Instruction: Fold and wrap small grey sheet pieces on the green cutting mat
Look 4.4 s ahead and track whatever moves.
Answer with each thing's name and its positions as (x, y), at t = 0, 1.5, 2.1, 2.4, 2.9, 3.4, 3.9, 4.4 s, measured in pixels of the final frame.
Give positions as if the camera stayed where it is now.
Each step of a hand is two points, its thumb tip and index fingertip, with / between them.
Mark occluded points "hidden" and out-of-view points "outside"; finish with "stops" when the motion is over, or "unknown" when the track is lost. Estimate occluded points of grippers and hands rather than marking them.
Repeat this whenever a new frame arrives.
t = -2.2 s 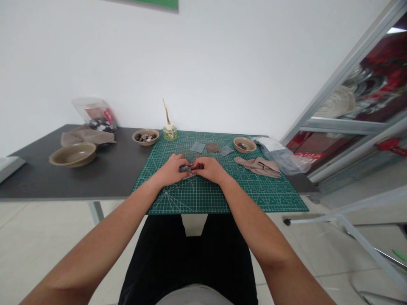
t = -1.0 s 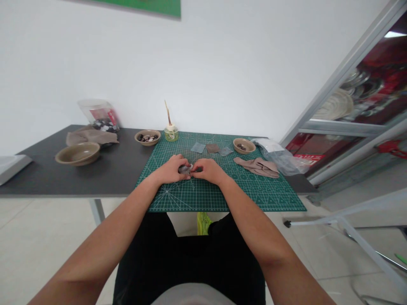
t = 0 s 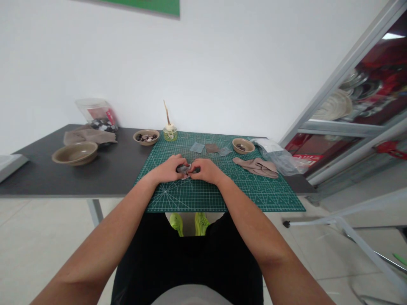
small dark stone: (181, 169) (181, 168) (181, 169) (182, 168) (181, 168) (181, 168) (180, 164) (176, 156)
left hand: (187, 177)/(187, 170) (187, 177)/(187, 170) (187, 177)/(187, 170) (187, 177)/(187, 170) (187, 177)/(186, 171) (188, 176)/(186, 170) (186, 169)/(185, 168) (180, 157)/(180, 153)
right hand: (190, 176)/(190, 175) (189, 173)/(191, 173) (189, 175)/(191, 175) (189, 172)/(191, 173) (187, 174)/(188, 175) (187, 174)/(185, 173) (185, 179)/(186, 165) (191, 166)/(193, 164)

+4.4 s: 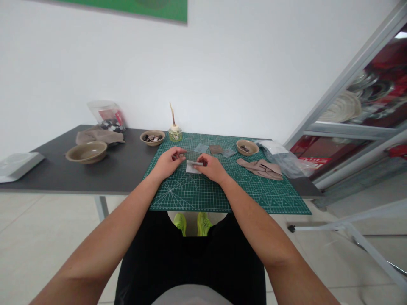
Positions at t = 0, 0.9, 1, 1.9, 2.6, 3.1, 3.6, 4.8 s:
small grey sheet: (193, 167) (196, 161) (194, 160) (192, 166) (209, 146) (172, 146) hidden hidden
small dark stone: (181, 156) (184, 159) (185, 159) (185, 164) (175, 154) (161, 147) hidden (173, 155)
left hand: (185, 157)/(185, 154) (188, 161)/(184, 160) (189, 162)/(185, 162) (188, 164)/(188, 164) (178, 156)/(177, 154) (167, 147)/(164, 145) unknown
right hand: (195, 167)/(198, 164) (197, 162)/(192, 159) (196, 162)/(190, 158) (194, 165)/(189, 165) (209, 145)/(208, 143) (175, 148)/(169, 140) (169, 152)/(170, 148) (170, 119)/(173, 123)

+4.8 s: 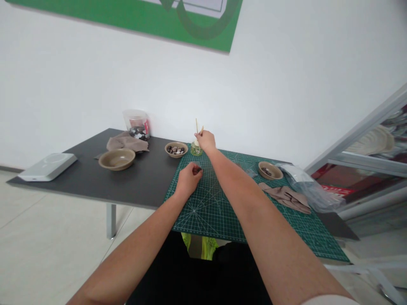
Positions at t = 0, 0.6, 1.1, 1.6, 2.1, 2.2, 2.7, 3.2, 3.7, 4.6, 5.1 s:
thin wooden stick: (201, 133) (206, 128) (228, 155) (231, 168) (231, 169) (231, 169) (231, 169) (232, 169) (236, 161) (212, 130) (211, 131)
left hand: (201, 172)/(200, 172) (200, 172)/(202, 171) (203, 173)/(204, 168) (209, 176)/(207, 170) (208, 175)/(206, 170) (208, 175)/(206, 171) (208, 176)/(207, 172) (208, 176)/(207, 172) (204, 176)/(203, 173) stops
right hand: (196, 133)/(197, 137) (202, 123)/(203, 130) (232, 143)/(230, 151) (235, 158)/(232, 165) (233, 159)/(231, 166) (233, 159)/(230, 166) (233, 160)/(230, 167) (234, 159)/(231, 167) (242, 152)/(238, 159) (210, 123)/(209, 130) (206, 127)/(207, 132)

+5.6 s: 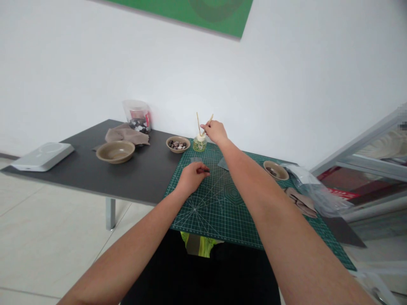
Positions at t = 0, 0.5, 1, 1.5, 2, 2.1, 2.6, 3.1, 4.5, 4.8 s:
small dark stone: (203, 170) (201, 168) (201, 168) (204, 171) (208, 172) (220, 167) hidden hidden hidden hidden
right hand: (202, 124)/(204, 130) (210, 117)/(210, 124) (203, 133)/(207, 132) (207, 174)/(210, 168) (209, 173)/(211, 174) (219, 169)/(219, 168) (269, 165)/(270, 165) (269, 170)/(271, 170) (175, 142)/(173, 143) (175, 146)/(174, 146)

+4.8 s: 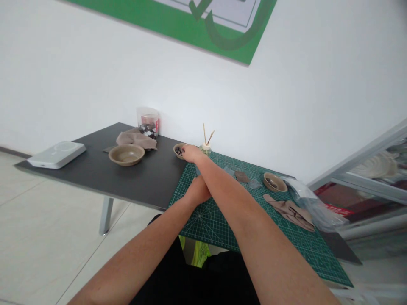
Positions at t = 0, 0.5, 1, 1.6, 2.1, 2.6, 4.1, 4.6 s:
small dark pebble: hidden hidden (185, 148) (213, 153) (216, 177) (211, 176) stops
left hand: (216, 185)/(219, 174) (216, 185)/(220, 173) (216, 185)/(218, 174) (211, 175)/(210, 171) (217, 179)/(218, 177) (216, 178)/(212, 177) (213, 177)/(211, 175) (211, 178)/(210, 177)
right hand: (182, 153)/(181, 152) (180, 153)/(181, 149) (184, 152)/(183, 149) (212, 152)/(211, 153) (218, 183)/(218, 179) (227, 178)/(226, 174) (237, 178)/(242, 173) (225, 177)/(226, 170)

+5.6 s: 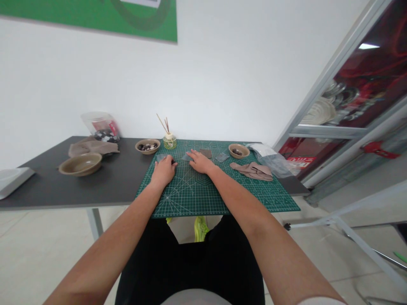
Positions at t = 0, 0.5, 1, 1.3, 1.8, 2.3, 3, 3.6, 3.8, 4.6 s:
small grey sheet: (221, 157) (221, 157) (215, 156) (216, 156) (217, 148) (190, 162) (189, 170) stops
small dark pebble: (174, 163) (173, 163) (176, 163) (178, 165) (179, 166) stops
left hand: (176, 163)/(175, 163) (174, 163)/(172, 161) (181, 165)/(180, 163) (183, 169)/(182, 165) (183, 170)/(184, 166) (184, 167)/(185, 165) (185, 171)/(185, 168) (187, 169)/(185, 166) (186, 168)/(184, 165) (187, 170)/(186, 168)
right hand: (190, 162)/(187, 153) (198, 158)/(200, 154) (213, 159)/(216, 157) (218, 158)/(218, 157) (219, 153)/(219, 152) (197, 164)/(196, 165) (184, 177)/(185, 167) (192, 168)/(185, 162) stops

